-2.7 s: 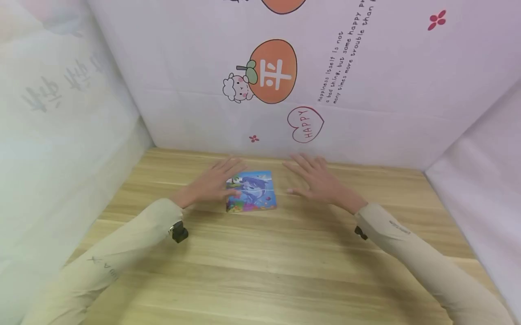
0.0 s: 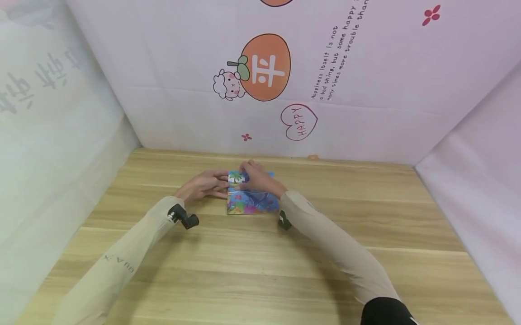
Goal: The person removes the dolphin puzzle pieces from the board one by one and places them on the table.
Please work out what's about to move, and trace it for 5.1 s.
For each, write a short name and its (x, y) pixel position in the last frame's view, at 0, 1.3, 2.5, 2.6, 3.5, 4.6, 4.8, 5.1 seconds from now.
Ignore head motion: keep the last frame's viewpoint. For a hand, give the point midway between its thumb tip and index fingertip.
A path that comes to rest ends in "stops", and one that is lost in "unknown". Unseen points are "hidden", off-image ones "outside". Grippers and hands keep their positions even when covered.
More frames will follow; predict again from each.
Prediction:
palm tree puzzle piece: (235, 178) (236, 176) (282, 175) (286, 178) (289, 181) stops
right hand: (242, 181) (243, 176) (289, 169) (294, 171) (300, 176) (256, 179) stops

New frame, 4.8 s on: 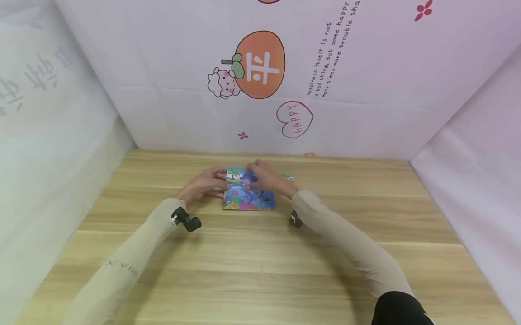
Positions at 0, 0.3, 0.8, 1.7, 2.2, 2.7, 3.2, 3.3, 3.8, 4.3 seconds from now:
blue and purple edge puzzle piece: (248, 174) (248, 174) (248, 175) (248, 172) (265, 169) (290, 166) (305, 172) (307, 173) (308, 179) (308, 180)
right hand: (250, 180) (251, 179) (252, 180) (254, 170) (274, 167) (298, 164) (313, 170) (315, 171) (319, 179) (321, 180)

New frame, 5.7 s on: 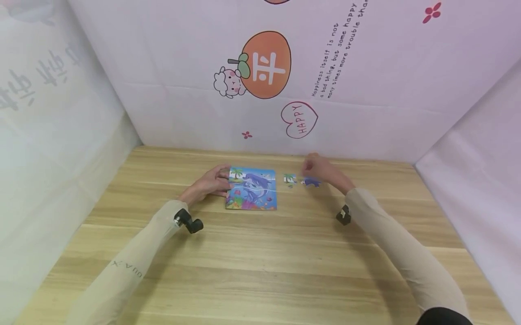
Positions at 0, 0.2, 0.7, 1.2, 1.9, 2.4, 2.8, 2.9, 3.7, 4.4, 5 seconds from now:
blue corner puzzle piece: (269, 176) (269, 176) (269, 176) (267, 175) (267, 174) (269, 170) (271, 166) (274, 166) (308, 163) (333, 182) (333, 183)
right hand: (308, 173) (294, 170) (268, 180) (270, 183) (269, 180) (274, 174) (277, 168) (280, 166) (316, 160) (344, 180) (344, 185)

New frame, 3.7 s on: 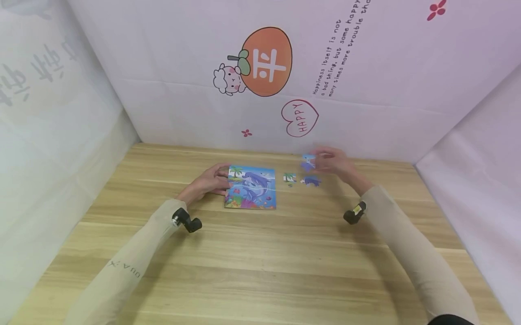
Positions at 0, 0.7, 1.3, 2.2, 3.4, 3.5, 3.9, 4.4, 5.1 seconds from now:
blue corner puzzle piece: (309, 162) (333, 181) (333, 183) hidden (332, 182) stops
right hand: (316, 159) (344, 180) (345, 184) unknown

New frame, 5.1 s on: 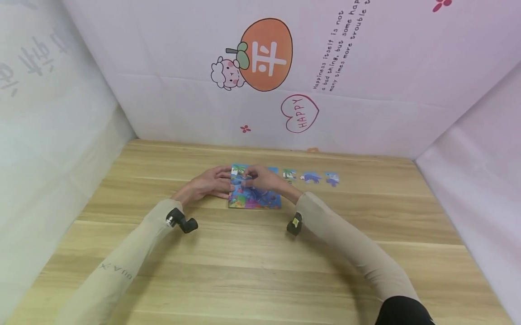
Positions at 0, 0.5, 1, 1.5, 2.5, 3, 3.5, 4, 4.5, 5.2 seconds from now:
light blue water puzzle piece: (239, 181) (249, 173) (276, 170) (292, 178) (292, 191) stops
right hand: (248, 183) (256, 172) (285, 165) (302, 172) (305, 188) (303, 187) (289, 183) (260, 182) (258, 185) (261, 182)

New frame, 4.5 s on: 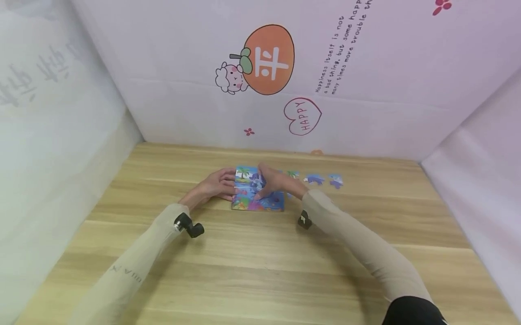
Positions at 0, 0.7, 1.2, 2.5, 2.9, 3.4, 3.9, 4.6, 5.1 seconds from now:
dolphin face puzzle piece: (257, 187) (258, 184) (261, 184) (314, 191) (316, 193) (317, 195) (316, 196) hidden hidden
right hand: (261, 187) (264, 184) (271, 174) (324, 187) (326, 190) (326, 192) (323, 190) (280, 190) (275, 192)

